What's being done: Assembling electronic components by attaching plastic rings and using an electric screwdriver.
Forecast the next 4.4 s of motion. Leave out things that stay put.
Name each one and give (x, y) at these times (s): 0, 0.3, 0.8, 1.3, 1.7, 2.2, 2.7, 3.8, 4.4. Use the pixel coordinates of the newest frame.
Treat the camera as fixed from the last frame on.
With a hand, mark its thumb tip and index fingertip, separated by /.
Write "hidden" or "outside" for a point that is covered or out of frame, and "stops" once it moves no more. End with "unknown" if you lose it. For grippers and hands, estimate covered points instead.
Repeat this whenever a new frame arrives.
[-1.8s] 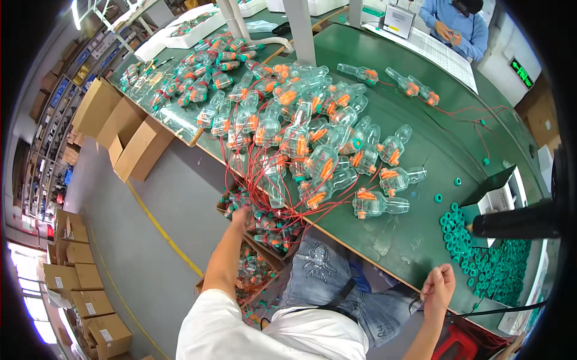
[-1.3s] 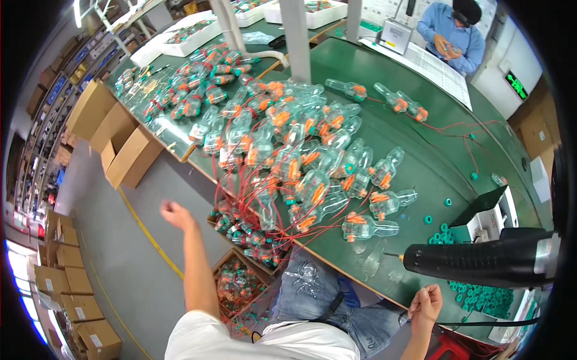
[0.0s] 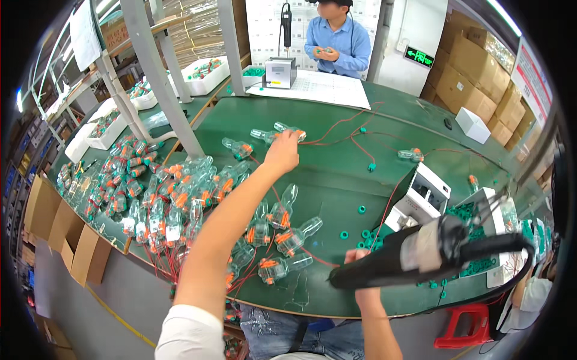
black electric screwdriver: (401, 256) (401, 256) (401, 256) (401, 256) (401, 256) (401, 256) (401, 256) (401, 256) (412, 168)
pair of clear bottle-shaped devices with red cords: (279, 135) (280, 139) (298, 111) (233, 184) (233, 184) (233, 184) (233, 184) hidden hidden
left hand: (298, 152)/(303, 138) (315, 147)/(319, 141) (272, 39)/(270, 40) outside unknown
right hand: (365, 252)/(357, 254) (349, 268)/(342, 268) (348, 265)/(339, 265) (347, 262)/(339, 264) (347, 260)/(340, 264) (359, 261)/(348, 264) (388, 263)/(385, 257) (353, 333)/(347, 317) (386, 205)/(413, 166)

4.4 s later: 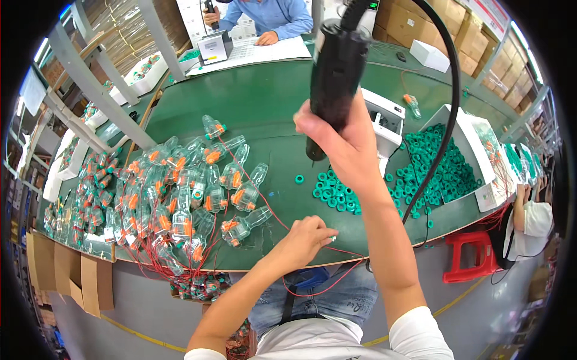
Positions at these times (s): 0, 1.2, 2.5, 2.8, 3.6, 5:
black electric screwdriver: (334, 85) (369, 193) (421, 178) (422, 171) (192, 117) (192, 117)
clear bottle-shaped device with red cord: (213, 128) (213, 128) (203, 128) (222, 103) (276, 307) (269, 276)
left hand: (326, 241)/(334, 234) (328, 238)/(326, 230) (225, 117)/(196, 119) (234, 116)/(213, 104) (264, 311)/(263, 298) (268, 292)/(252, 284)
right hand: (301, 125)/(327, 80) (357, 218)/(353, 167) (407, 216)/(403, 153) (402, 196)/(410, 151) (292, 301)/(287, 294) (288, 303)/(291, 297)

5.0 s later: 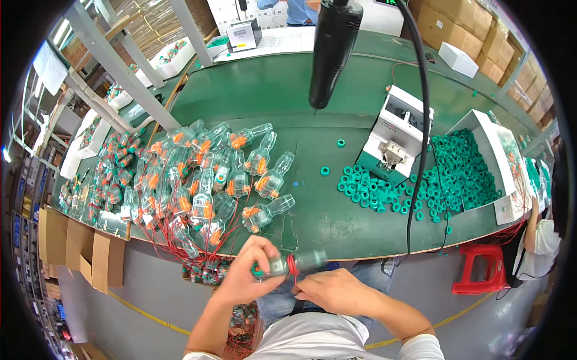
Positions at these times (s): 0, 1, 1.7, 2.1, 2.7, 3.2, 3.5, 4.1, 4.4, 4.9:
clear bottle-shaped device with red cord: (288, 265) (313, 245) (255, 287) (222, 294) hidden hidden hidden hidden hidden hidden
clear bottle-shaped device with red cord: (377, 93) (377, 93) (377, 93) (377, 93) (377, 93) (364, 99) (356, 102) (337, 139) (322, 167) (283, 235)
left hand: (284, 282)/(269, 272) (314, 249)/(312, 236) (261, 295)/(267, 285) (225, 283)/(229, 284) (188, 274)/(180, 274) (321, 103)/(315, 94) (360, 96)/(347, 81) (287, 205)/(304, 203) (299, 229)/(314, 221) (330, 232)/(331, 230)
right hand: (302, 295)/(306, 289) (322, 272)/(327, 256) (323, 251)/(320, 249) (362, 229)/(362, 225) (341, 239)/(339, 236) (349, 236)/(349, 230) (344, 243)/(345, 236) (352, 182)/(344, 169) (405, 173)/(391, 173) (341, 270)/(334, 254)

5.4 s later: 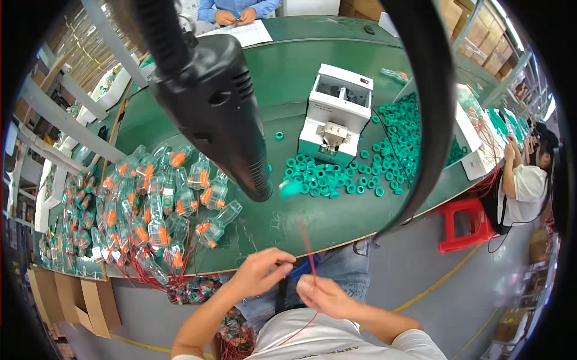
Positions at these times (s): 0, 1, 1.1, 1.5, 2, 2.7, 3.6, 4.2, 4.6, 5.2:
black electric screwdriver: (216, 112) (216, 112) (216, 112) (216, 112) (216, 112) (216, 112) (358, 83) (347, 167) (377, 79) (354, 166)
clear bottle-shaped device with red cord: hidden hidden hidden (275, 306) (252, 187) stops
right hand: (305, 281)/(307, 295) (291, 273)/(296, 269) (292, 270)/(296, 266) (298, 285)/(300, 287) (274, 227)/(271, 207) (297, 252)/(299, 259) (322, 96)/(333, 69) (344, 185)/(326, 131) (372, 78)/(358, 63) (349, 185)/(335, 129)

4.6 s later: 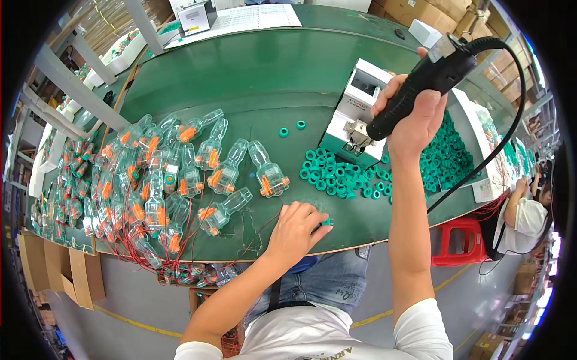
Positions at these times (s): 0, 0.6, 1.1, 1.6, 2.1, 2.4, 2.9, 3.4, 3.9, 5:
black electric screwdriver: (422, 87) (382, 170) (373, 192) (424, 138) (207, 72) stops
clear bottle-shaped device with red cord: (268, 171) (268, 171) (268, 171) (268, 171) (268, 171) (267, 170) (272, 243) (268, 273) (269, 292) (266, 289)
right hand: (435, 88)/(417, 68) (392, 195)/(375, 129) (374, 225)/(354, 153) (414, 193)/(402, 123) (330, 256)/(334, 248) (272, 200)/(289, 178) (289, 302)/(288, 299) (287, 305)/(285, 302) (285, 312)/(284, 307) (281, 312)/(293, 303)

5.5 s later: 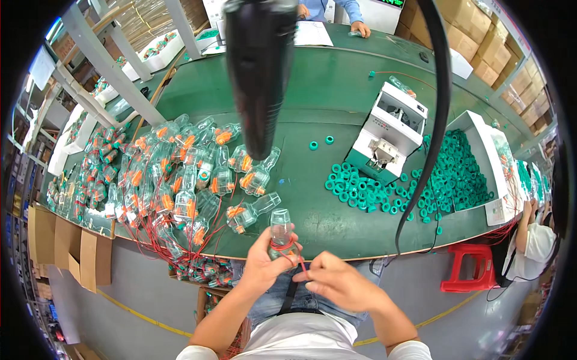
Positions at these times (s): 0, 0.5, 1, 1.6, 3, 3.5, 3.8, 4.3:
clear bottle-shaped device with red cord: (282, 237) (295, 245) (304, 252) (308, 244) (296, 246) (304, 256) (302, 264) (280, 304)
green plastic ring: hidden hidden hidden hidden (379, 212) (322, 278) (318, 290) hidden
left hand: (296, 257)/(291, 227) (298, 252)/(299, 231) (312, 261)/(305, 243) (312, 241)/(307, 232) (292, 237)/(303, 227) (307, 245)/(314, 235) (308, 259)/(314, 250) (306, 304)/(306, 294)
right hand: (312, 287)/(305, 277) (313, 258)/(316, 257) (319, 282)/(330, 273) (370, 202)/(379, 197) (371, 217)/(381, 215) (325, 275)/(324, 268) (320, 285)/(317, 281) (300, 308)/(295, 272)

